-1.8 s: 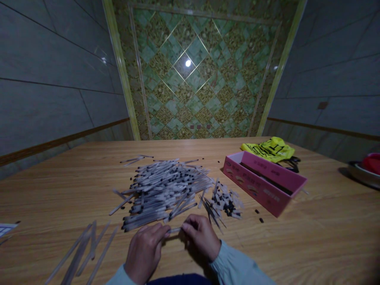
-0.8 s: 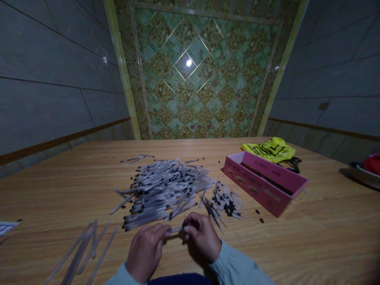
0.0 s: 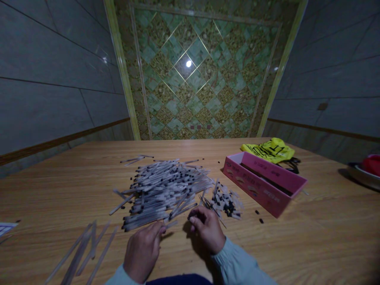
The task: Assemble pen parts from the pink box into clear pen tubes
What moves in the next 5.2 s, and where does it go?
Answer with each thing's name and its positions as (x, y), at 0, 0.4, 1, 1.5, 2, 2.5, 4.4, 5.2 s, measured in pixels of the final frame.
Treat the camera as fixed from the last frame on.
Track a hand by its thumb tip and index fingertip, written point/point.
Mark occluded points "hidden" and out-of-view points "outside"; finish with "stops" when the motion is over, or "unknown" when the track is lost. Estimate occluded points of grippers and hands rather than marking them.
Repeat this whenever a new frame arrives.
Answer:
clear pen tube: (169, 226) (172, 226) (171, 226) (162, 220) (148, 219) (159, 224) hidden hidden
left hand: (161, 230)/(165, 230) (166, 230)/(168, 226) (167, 230)/(169, 227) (159, 226)/(163, 217) (150, 216)/(147, 214) (159, 220)/(156, 216) (111, 228)/(110, 231) (120, 228)/(119, 236)
right hand: (192, 219)/(190, 219) (221, 199)/(220, 197) (183, 227)/(182, 222) (214, 200)/(213, 202) (221, 201)/(220, 199) (180, 224)/(172, 245) (191, 214)/(193, 200) (207, 204)/(205, 204)

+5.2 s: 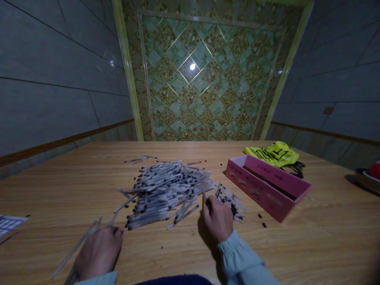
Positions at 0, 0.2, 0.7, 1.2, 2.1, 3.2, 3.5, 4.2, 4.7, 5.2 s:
clear pen tube: hidden hidden (161, 227) (164, 225) (164, 226) (174, 225) (175, 225) (175, 226) (176, 226) (169, 226)
left hand: (124, 226)/(123, 234) (144, 220)/(144, 219) (171, 226)/(175, 221) (167, 223)/(169, 223) (165, 221)/(164, 219) (164, 230)/(175, 222) (166, 230)/(176, 222) (166, 230)/(175, 225) (167, 230)/(175, 227) (161, 228)/(168, 229)
right hand: (210, 206)/(208, 206) (214, 201)/(212, 198) (184, 225)/(183, 231) (175, 238)/(178, 255) (175, 241)/(180, 253) (186, 216)/(190, 230) (188, 219)/(192, 229) (189, 224)/(189, 226) (192, 224)/(190, 229) (210, 205)/(207, 205)

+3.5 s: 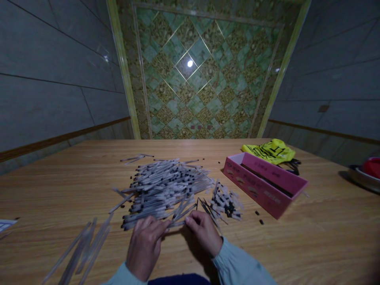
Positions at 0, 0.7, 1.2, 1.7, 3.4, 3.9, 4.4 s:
left hand: (163, 230)/(174, 222) (163, 230)/(173, 225) (164, 230)/(173, 226) (158, 228)/(165, 229) unknown
right hand: (185, 218)/(189, 228) (187, 223)/(187, 225) (189, 223)/(188, 228) (207, 203)/(205, 203) (214, 205)/(215, 206) (203, 214)/(204, 212) (188, 221)/(184, 221)

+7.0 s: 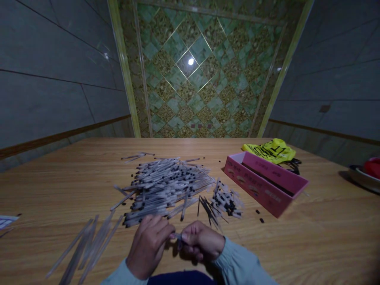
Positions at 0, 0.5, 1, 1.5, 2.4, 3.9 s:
clear pen tube: (175, 236) (150, 209) (162, 221) stops
left hand: (170, 232)/(174, 236) (155, 212)/(155, 209) (160, 214)/(157, 212) stops
right hand: (179, 237)/(178, 249) (220, 198)/(220, 197) (180, 225)/(180, 237) (179, 229)/(184, 234) (177, 230)/(182, 234) (181, 233)/(182, 230)

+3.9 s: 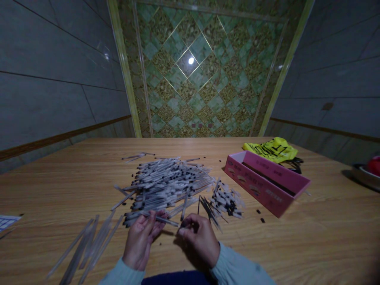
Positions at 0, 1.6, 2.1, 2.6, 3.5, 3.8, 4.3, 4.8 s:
left hand: (158, 213)/(156, 213) (112, 225)/(110, 231) (118, 219)/(115, 216) (153, 220)/(155, 216) (166, 221)/(168, 222) (167, 227)/(169, 227) (167, 220)/(167, 220) (163, 222)/(163, 222)
right hand: (181, 233)/(182, 230) (216, 209)/(216, 212) (223, 200)/(221, 196) (180, 229)/(181, 220) (181, 228)/(172, 236) (180, 245)/(175, 256) (175, 236)/(176, 244) (176, 236)/(175, 252)

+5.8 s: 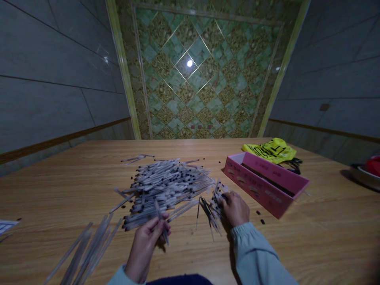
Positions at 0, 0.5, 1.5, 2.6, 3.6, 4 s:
clear pen tube: (161, 222) (165, 224) (175, 229) stops
left hand: (167, 220)/(169, 216) (171, 223)/(172, 220) (165, 234)/(175, 230) (162, 234)/(173, 230) stops
right hand: (223, 198)/(223, 198) (190, 217)/(188, 216) (188, 225)/(189, 230) (188, 228)/(188, 228) (191, 230)/(187, 231) (189, 226)/(188, 228)

